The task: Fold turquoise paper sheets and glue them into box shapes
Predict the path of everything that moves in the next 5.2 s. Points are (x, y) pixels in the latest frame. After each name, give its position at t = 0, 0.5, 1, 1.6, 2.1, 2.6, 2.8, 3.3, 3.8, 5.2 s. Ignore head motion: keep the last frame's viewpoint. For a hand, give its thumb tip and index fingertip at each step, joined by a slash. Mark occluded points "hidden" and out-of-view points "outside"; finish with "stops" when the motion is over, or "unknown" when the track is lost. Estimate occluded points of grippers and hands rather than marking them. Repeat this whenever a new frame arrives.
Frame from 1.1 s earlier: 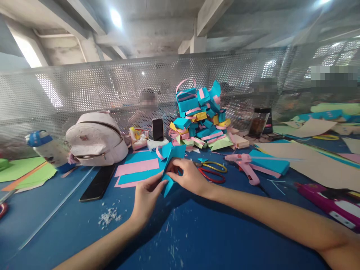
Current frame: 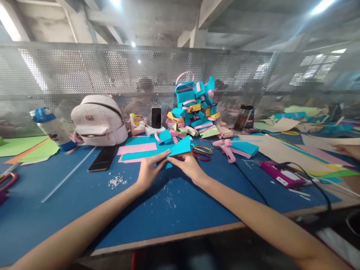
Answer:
turquoise folded paper sheet: (177, 149) (178, 148) (177, 143) (176, 139) (181, 144) (173, 150) (173, 151) (173, 154) (176, 153) (177, 150)
left hand: (168, 159)/(171, 151) (171, 163)/(173, 154) (167, 157)/(163, 146) (167, 158)/(168, 146) (168, 160)/(174, 155) (161, 152)/(172, 152) (162, 151)/(171, 152) (157, 150)/(162, 148) unknown
right hand: (168, 157)/(165, 156) (169, 157)/(170, 162) (172, 153)/(174, 159) (172, 153)/(173, 158) (174, 156)/(172, 158) (169, 169)/(173, 172) (167, 170)/(170, 172) (163, 169)/(161, 170) (166, 165)/(163, 166) (173, 154)/(167, 157)

